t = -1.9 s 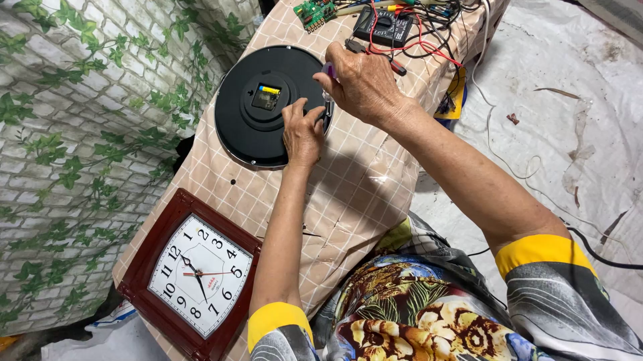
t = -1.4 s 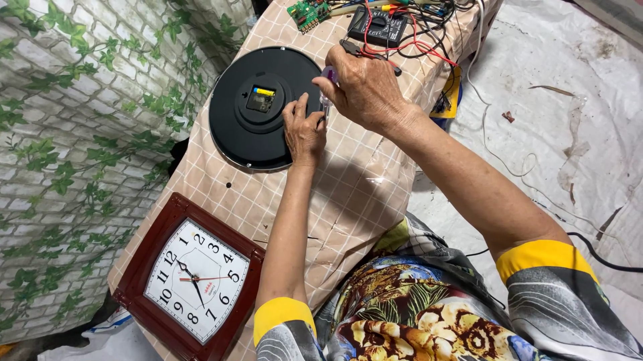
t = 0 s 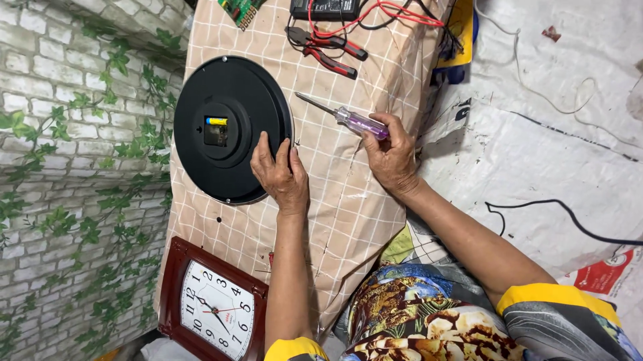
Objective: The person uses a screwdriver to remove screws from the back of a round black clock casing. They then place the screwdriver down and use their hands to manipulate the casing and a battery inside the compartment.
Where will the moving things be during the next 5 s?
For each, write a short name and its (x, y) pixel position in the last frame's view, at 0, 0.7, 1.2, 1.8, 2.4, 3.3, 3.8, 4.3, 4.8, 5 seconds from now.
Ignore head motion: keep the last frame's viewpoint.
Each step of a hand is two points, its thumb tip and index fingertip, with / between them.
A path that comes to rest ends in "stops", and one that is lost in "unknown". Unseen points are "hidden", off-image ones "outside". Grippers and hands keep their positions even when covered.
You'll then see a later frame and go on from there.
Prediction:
purple-handled screwdriver: (344, 116) (341, 113) (341, 111) (341, 112) (339, 114) (340, 113) (340, 113) (339, 113) (336, 118) (328, 129)
left hand: (292, 147)/(288, 141) (298, 140)/(293, 131) (291, 131)/(282, 126) (289, 143)/(283, 128) (297, 143)/(295, 145) (285, 133)/(281, 134) (284, 132)/(284, 133) (290, 135)/(287, 135) (293, 155)/(280, 138) (291, 159)/(281, 144)
right hand: (366, 129)/(374, 114) (365, 127)/(371, 112) (364, 127)/(369, 113) (365, 127)/(371, 112) (363, 127)/(370, 113) (364, 127)/(371, 113) (364, 126)/(370, 113) (363, 126)/(371, 112) (355, 133)/(360, 113) (340, 135)/(349, 116)

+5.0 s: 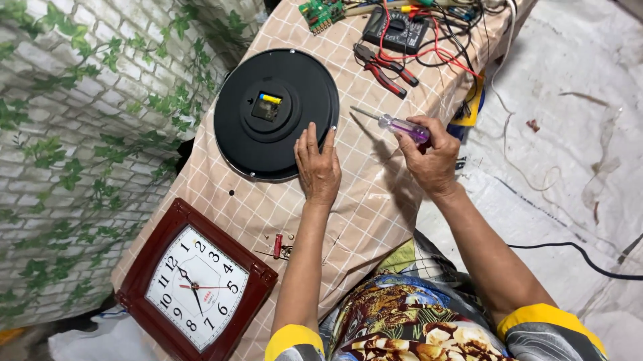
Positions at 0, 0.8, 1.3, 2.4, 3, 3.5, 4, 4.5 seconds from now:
purple-handled screwdriver: (388, 121) (351, 130) (349, 130) (345, 127) (343, 123) (333, 116) (330, 115) (324, 119)
left hand: (333, 146)/(331, 130) (333, 147)/(330, 133) (335, 147)/(332, 133) (336, 148)/(334, 133) (338, 148)/(330, 129) (341, 120)/(335, 109) (334, 115)/(331, 109) (340, 117)/(337, 98)
right hand: (397, 129)/(410, 115) (353, 126)/(362, 114) (351, 126)/(360, 115) (344, 123)/(353, 112) (337, 117)/(358, 111) (325, 108)/(341, 82) (321, 92)/(349, 85) (319, 101)/(342, 94)

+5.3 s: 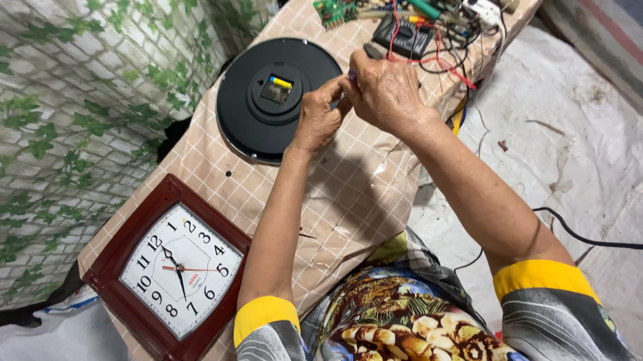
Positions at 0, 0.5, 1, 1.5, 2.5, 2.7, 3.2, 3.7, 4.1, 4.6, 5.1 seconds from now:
left hand: (353, 98)/(358, 91) (356, 91)/(346, 83) (352, 89)/(348, 90) (353, 89)/(353, 93) (352, 92)/(359, 91) (354, 90)/(355, 79) (345, 96)/(352, 92) (349, 85)/(347, 87) (343, 100)/(348, 83) (346, 89)/(340, 83) (339, 92)/(339, 87)
right hand: (342, 77)/(361, 72) (347, 80)/(353, 72) (337, 73)/(359, 69) (340, 69)/(358, 65) (354, 75)/(362, 63) (350, 80)/(346, 56) (338, 69)/(363, 58) (333, 66)/(360, 58) (331, 63)/(363, 63) (337, 68)/(343, 57) (322, 62)/(344, 58)

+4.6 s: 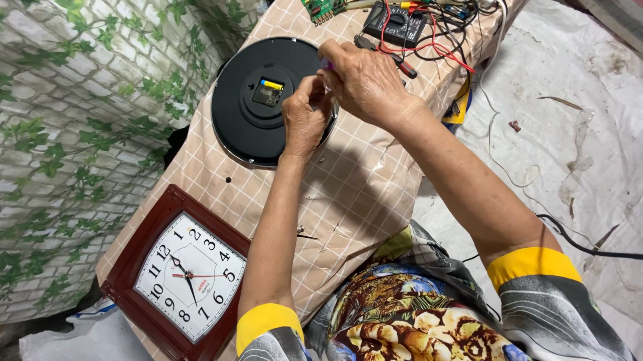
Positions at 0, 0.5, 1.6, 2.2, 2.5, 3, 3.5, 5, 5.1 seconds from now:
purple-handled screwdriver: (328, 85) (324, 84) (329, 86) (331, 90) (335, 91) (337, 94) (331, 94) (337, 97) (336, 97)
left hand: (335, 90)/(328, 85) (327, 94)/(326, 89) (320, 109)/(316, 87) (324, 135)/(325, 112) (326, 132)/(330, 112) (338, 119)/(333, 116) (340, 106)/(331, 110) (330, 133)/(331, 122) (329, 132)/(330, 121)
right hand: (322, 71)/(326, 59) (306, 66)/(329, 59) (303, 71)/(337, 61) (302, 70)/(340, 56) (306, 72)/(342, 60) (318, 78)/(340, 64) (308, 75)/(338, 61) (320, 84)/(338, 65) (321, 83)/(342, 71)

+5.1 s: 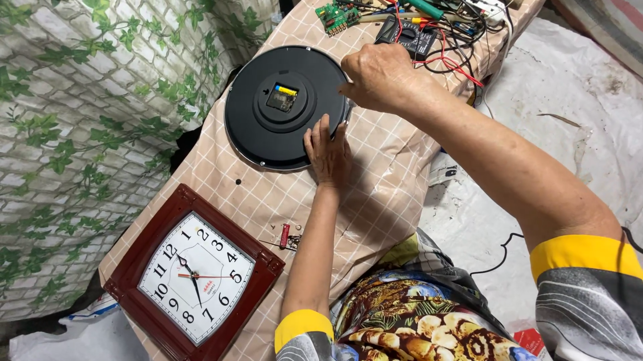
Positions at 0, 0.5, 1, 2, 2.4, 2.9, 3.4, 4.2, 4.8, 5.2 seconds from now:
purple-handled screwdriver: (351, 100) (362, 100) (366, 98) (369, 98) (371, 97) (372, 99) (374, 100) (379, 106) (372, 91) (408, 76)
left hand: (340, 135)/(342, 124) (342, 130)/(344, 125) stops
right hand: (337, 86)/(357, 76) (362, 86)/(376, 81) (363, 92)/(376, 82) (374, 102)/(368, 82) (390, 94)/(373, 89) (382, 94)/(370, 91) (376, 101)/(375, 83) (395, 111)/(381, 103) (376, 78)/(388, 70) (418, 52)/(438, 56)

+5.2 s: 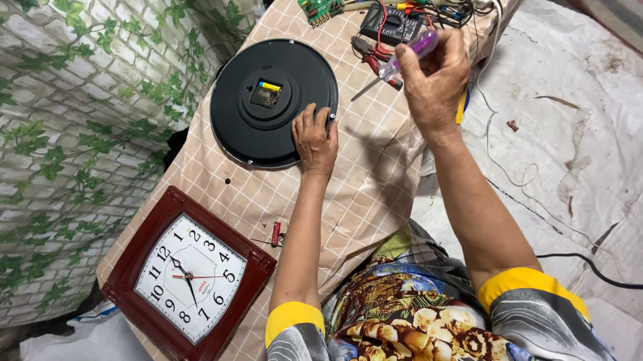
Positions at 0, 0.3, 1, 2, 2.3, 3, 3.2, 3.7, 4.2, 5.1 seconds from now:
purple-handled screwdriver: (391, 68) (389, 82) (388, 93) (380, 123) (377, 125) (344, 126) (342, 126) (338, 110) (373, 113) (361, 98)
left hand: (333, 122)/(328, 110) (332, 125)/(330, 115) (330, 128)/(329, 118) (312, 166)/(303, 152) (305, 165)/(297, 158) (302, 165)/(292, 167) stops
right hand: (400, 43)/(421, 46) (404, 72)/(420, 78) (408, 88)/(420, 90) (385, 129)/(401, 115) (384, 125)/(404, 108) (344, 121)/(354, 106) (342, 121)/(353, 106) (325, 92)/(355, 87) (394, 83)/(402, 99) (367, 110)/(379, 100)

